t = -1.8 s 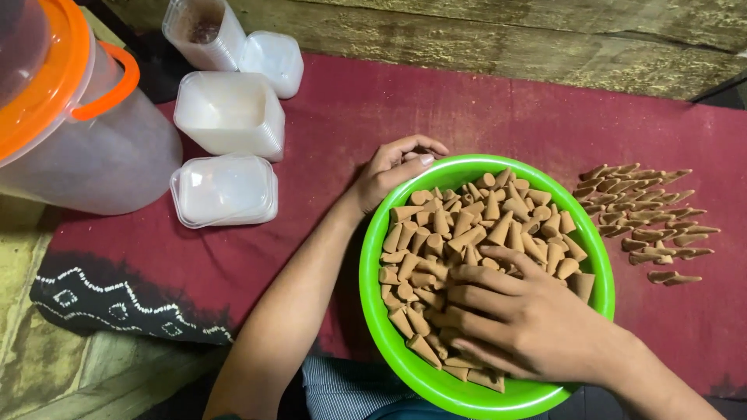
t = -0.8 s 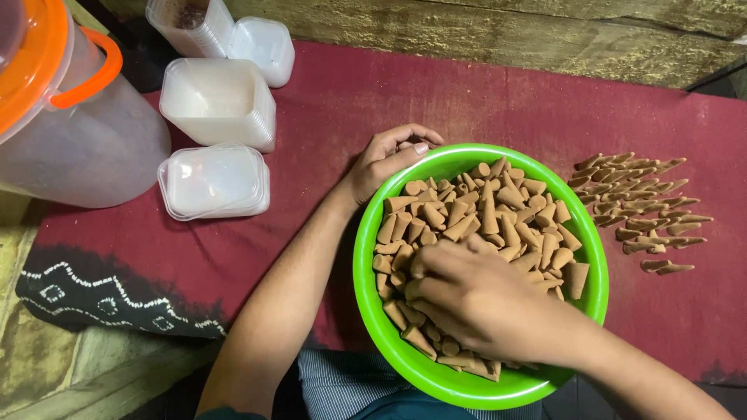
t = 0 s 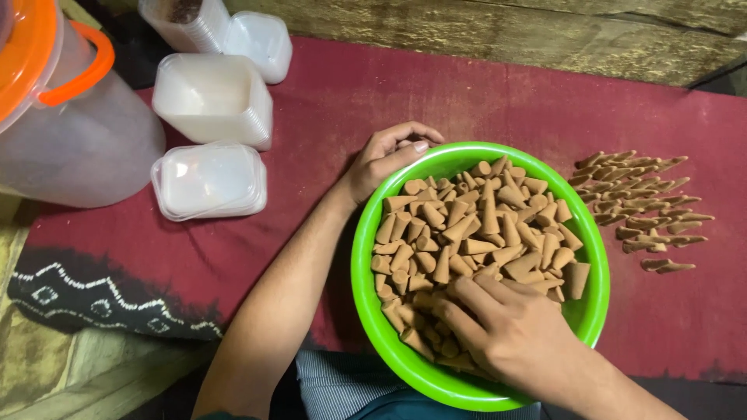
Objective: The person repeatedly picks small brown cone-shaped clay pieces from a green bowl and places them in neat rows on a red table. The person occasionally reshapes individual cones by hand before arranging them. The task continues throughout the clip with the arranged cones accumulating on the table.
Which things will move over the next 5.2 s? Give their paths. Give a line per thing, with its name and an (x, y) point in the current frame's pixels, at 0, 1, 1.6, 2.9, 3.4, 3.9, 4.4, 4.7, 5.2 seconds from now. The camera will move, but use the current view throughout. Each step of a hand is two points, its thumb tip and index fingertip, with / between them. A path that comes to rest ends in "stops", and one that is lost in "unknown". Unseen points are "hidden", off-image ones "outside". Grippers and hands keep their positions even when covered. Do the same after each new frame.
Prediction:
small brown clay cone: hidden (681, 267) (667, 245) (669, 261) (692, 260) stops
right hand: (456, 311)/(441, 298) (704, 263)/(725, 257) (673, 262)/(673, 253) (682, 261)/(674, 273) (709, 283)/(695, 268) (460, 339)/(493, 251) (450, 332)/(439, 264) (532, 336)/(561, 252) (490, 285)/(485, 245)

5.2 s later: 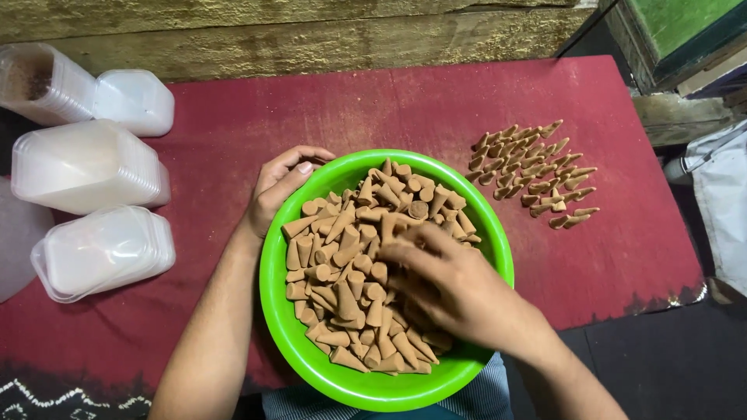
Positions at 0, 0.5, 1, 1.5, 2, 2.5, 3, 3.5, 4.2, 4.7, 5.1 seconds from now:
right hand: (393, 287)/(378, 250) (457, 276)/(449, 228) (442, 342)/(419, 277) (419, 232)/(420, 215) (377, 315)/(367, 245) (399, 357)/(391, 299) (342, 312)/(325, 242) (420, 323)/(409, 290) (336, 358)/(331, 316) (423, 253)/(417, 221) (316, 351)/(302, 332)

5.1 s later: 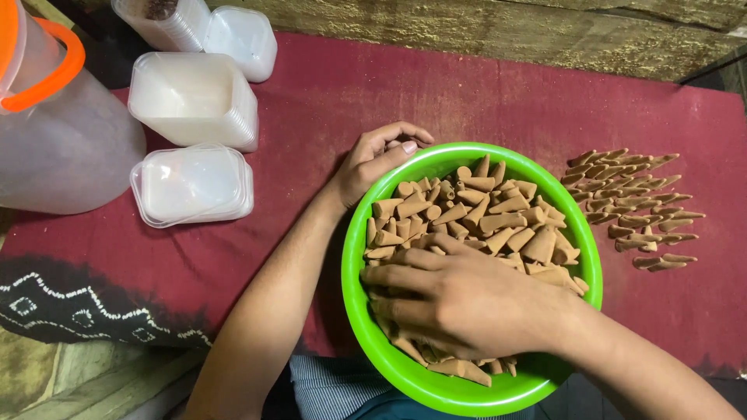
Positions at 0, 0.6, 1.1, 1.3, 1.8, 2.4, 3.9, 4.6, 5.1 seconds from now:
small brown clay cone: hidden hidden hidden hidden hidden hidden (704, 246) (689, 249) (689, 249)
left hand: (414, 148)/(433, 144) (414, 148)/(434, 144) (414, 148)/(433, 142) (416, 147)/(433, 144) (414, 148)/(434, 144) (418, 146)/(437, 143) (396, 146)/(407, 137) (413, 145)/(430, 141) (412, 149)/(432, 144)
right hand: (397, 335)/(380, 312) (438, 314)/(428, 291) (443, 321)/(421, 306) (479, 293)/(459, 265) (414, 322)/(423, 310) (426, 316)/(431, 298) (721, 254)/(728, 248) (557, 387)/(539, 325) (424, 368)/(401, 342)

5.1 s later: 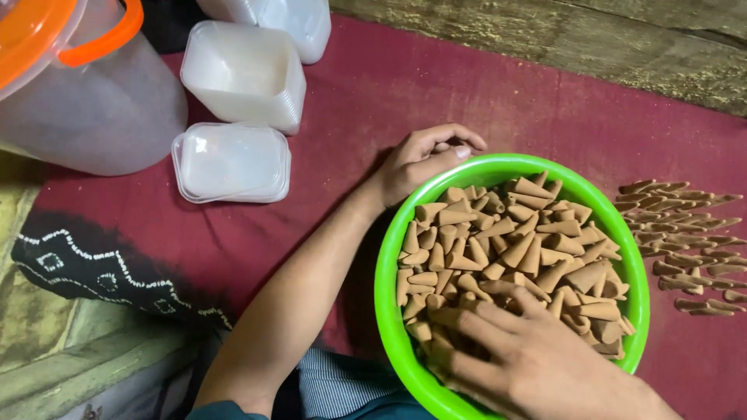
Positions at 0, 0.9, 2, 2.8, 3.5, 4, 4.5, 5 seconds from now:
right hand: (450, 385)/(430, 355) (436, 384)/(426, 360) (449, 373)/(447, 341) (453, 369)/(449, 332) (446, 277)/(439, 283) (468, 285)/(454, 262) (442, 250)/(454, 246) (436, 251)/(443, 242)

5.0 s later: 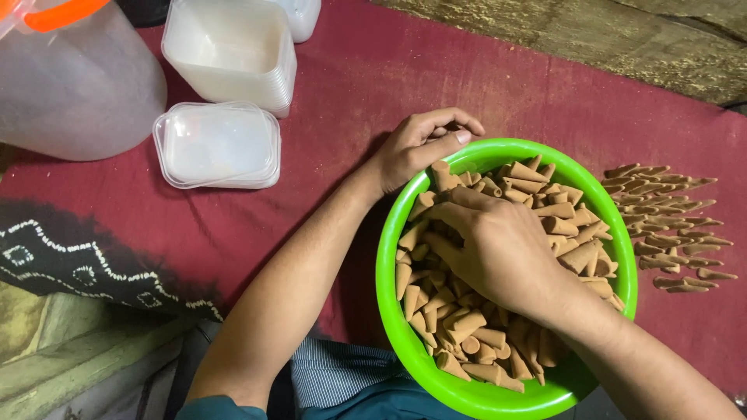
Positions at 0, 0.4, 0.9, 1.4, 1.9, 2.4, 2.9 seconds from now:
small brown clay cone: hidden hidden (549, 276) (611, 362) (746, 324) (713, 298) (711, 295)
left hand: (466, 139)/(483, 138) (466, 138)/(483, 137) (465, 140)/(482, 137) (468, 140)/(484, 137) (461, 140)/(473, 135) (454, 137)/(460, 132) (451, 137)/(458, 132)
right hand: (433, 236)/(439, 227) (426, 243)/(431, 241) (577, 285)/(553, 248) (629, 377)/(638, 384) outside (733, 299)/(740, 299) outside

